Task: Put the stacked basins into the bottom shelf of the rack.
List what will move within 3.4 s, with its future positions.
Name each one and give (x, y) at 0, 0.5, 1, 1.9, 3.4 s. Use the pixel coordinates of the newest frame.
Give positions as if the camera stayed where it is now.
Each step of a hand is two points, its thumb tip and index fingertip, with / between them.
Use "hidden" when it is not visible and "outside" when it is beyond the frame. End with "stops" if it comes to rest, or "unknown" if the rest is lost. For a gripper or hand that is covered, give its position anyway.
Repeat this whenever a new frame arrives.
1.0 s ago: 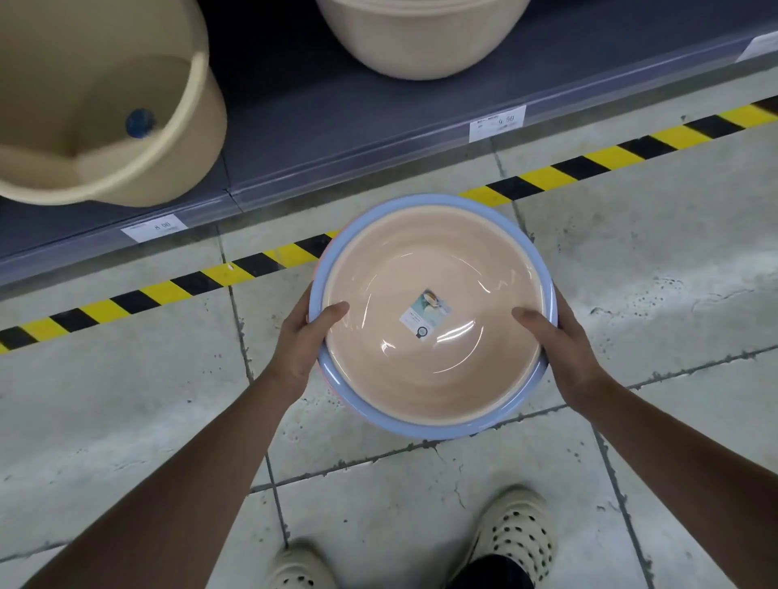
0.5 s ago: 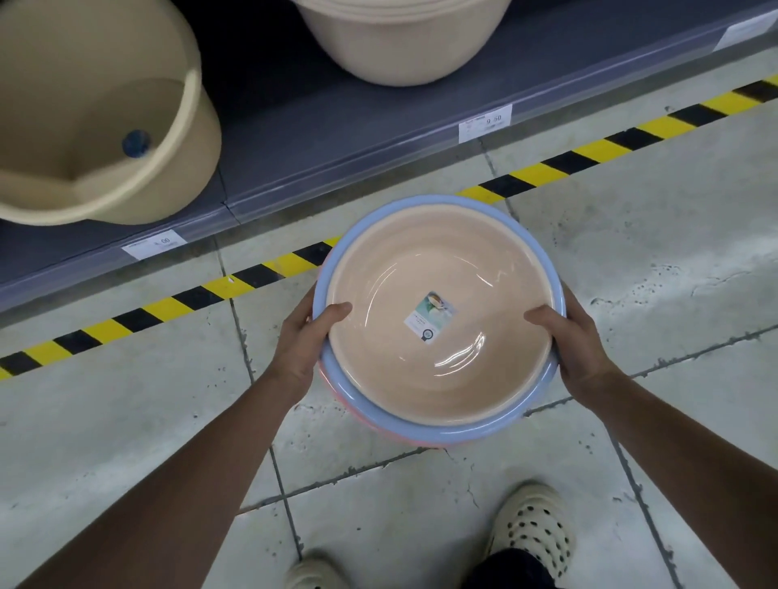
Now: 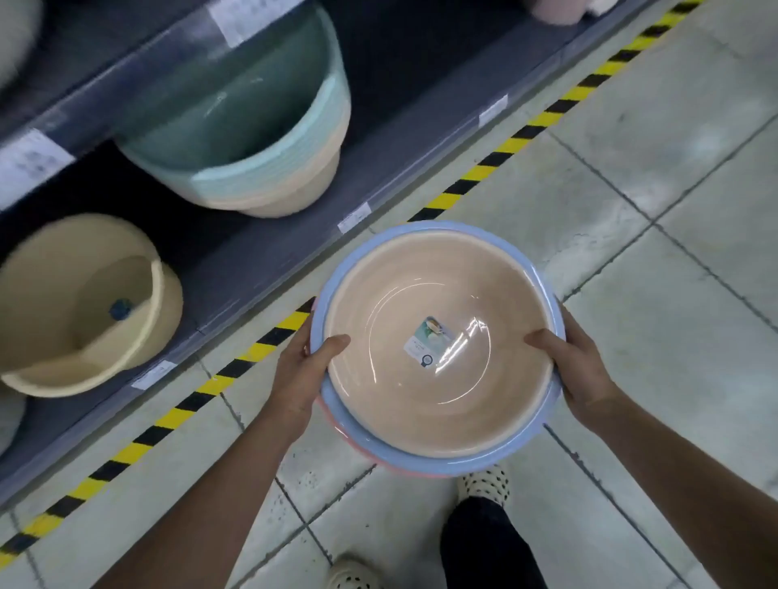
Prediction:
stack of pastel plastic basins: (438, 347) outside outside (557, 12) (446, 25)
left hand: (349, 337)/(337, 308) (621, 140)/(595, 93) (577, 16)/outside (492, 33)/(473, 38) (378, 12)/(367, 32)
right hand: (525, 338)/(526, 295) outside outside outside outside

